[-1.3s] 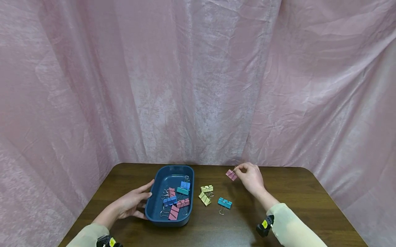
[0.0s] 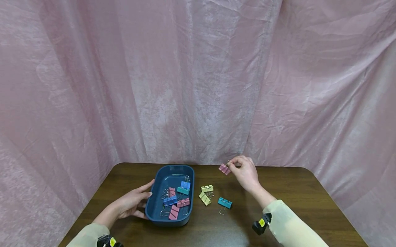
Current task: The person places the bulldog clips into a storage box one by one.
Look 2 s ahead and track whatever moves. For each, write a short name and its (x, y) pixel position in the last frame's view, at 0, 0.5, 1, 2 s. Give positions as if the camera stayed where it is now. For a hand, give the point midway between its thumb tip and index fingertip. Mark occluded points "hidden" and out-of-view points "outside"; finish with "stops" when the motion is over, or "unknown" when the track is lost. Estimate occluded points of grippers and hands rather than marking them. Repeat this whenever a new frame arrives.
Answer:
pink bulldog clip: (225, 169) (223, 166) (221, 164) (210, 163)
right hand: (227, 164) (226, 161) (223, 159) (212, 157)

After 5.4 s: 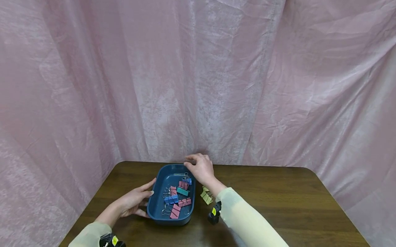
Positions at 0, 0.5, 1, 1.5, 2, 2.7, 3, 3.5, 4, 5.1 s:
right hand: (184, 160) (187, 159) (190, 157) (196, 154) (202, 155) (212, 160) (216, 164) (221, 170) (224, 178) (226, 191)

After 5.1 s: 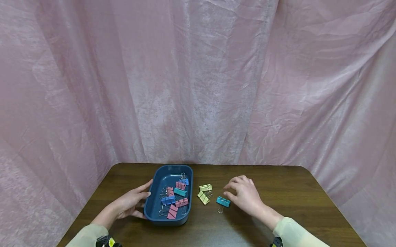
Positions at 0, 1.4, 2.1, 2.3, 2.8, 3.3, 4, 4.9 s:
teal bulldog clip: (223, 202) (221, 201) (221, 201) (222, 200) (223, 201) (224, 202) (226, 198) (228, 190)
right hand: (223, 191) (221, 201) (222, 201) (222, 201) (223, 198) (224, 196) (226, 191) (229, 184)

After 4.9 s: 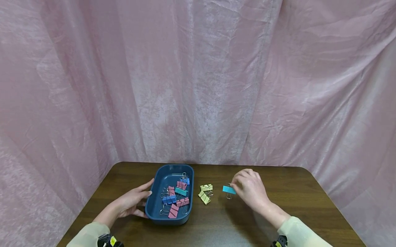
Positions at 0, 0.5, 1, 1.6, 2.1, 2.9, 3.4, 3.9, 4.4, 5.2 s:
teal bulldog clip: (230, 190) (230, 183) (228, 179) (221, 177) (212, 177) (201, 181) (194, 183) (187, 185) (183, 188) (183, 197)
right hand: (230, 184) (231, 177) (229, 173) (221, 171) (213, 171) (202, 174) (193, 176) (186, 178) (183, 180) (182, 177)

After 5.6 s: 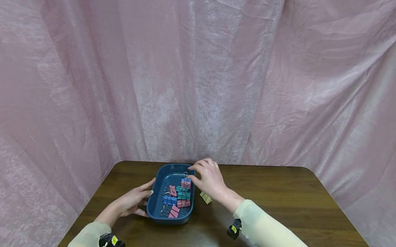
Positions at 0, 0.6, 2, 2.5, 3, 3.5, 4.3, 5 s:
right hand: (187, 173) (192, 168) (203, 170) (207, 170) (211, 172) (213, 177) (213, 187) (211, 189)

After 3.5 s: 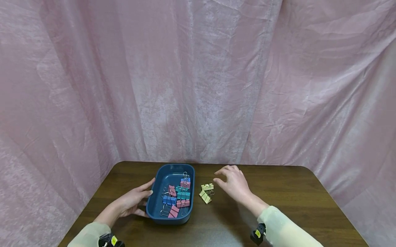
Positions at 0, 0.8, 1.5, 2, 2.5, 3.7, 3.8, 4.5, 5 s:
yellow bulldog clip: (205, 197) (205, 197) (205, 197) (205, 196) (205, 196) (209, 198) (210, 198) (213, 196) (212, 190)
right hand: (212, 177) (212, 186) (210, 189) (209, 188) (209, 190) (212, 191) (213, 190) (216, 188) (216, 183)

